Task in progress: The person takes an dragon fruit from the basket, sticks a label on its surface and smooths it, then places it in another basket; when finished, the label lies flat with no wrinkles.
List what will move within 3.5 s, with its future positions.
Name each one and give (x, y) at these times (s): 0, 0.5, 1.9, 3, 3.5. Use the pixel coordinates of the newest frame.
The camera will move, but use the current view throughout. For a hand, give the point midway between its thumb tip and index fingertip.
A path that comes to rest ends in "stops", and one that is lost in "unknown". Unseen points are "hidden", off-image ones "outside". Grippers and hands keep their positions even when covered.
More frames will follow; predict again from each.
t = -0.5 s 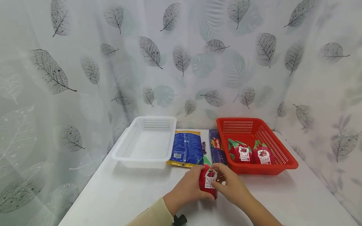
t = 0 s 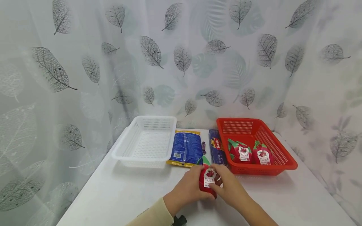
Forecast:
white fruit label sticker: (209, 178) (209, 177) (211, 180) (212, 182) (214, 185)
right hand: (210, 177) (210, 175) (211, 171) (210, 178) (207, 185)

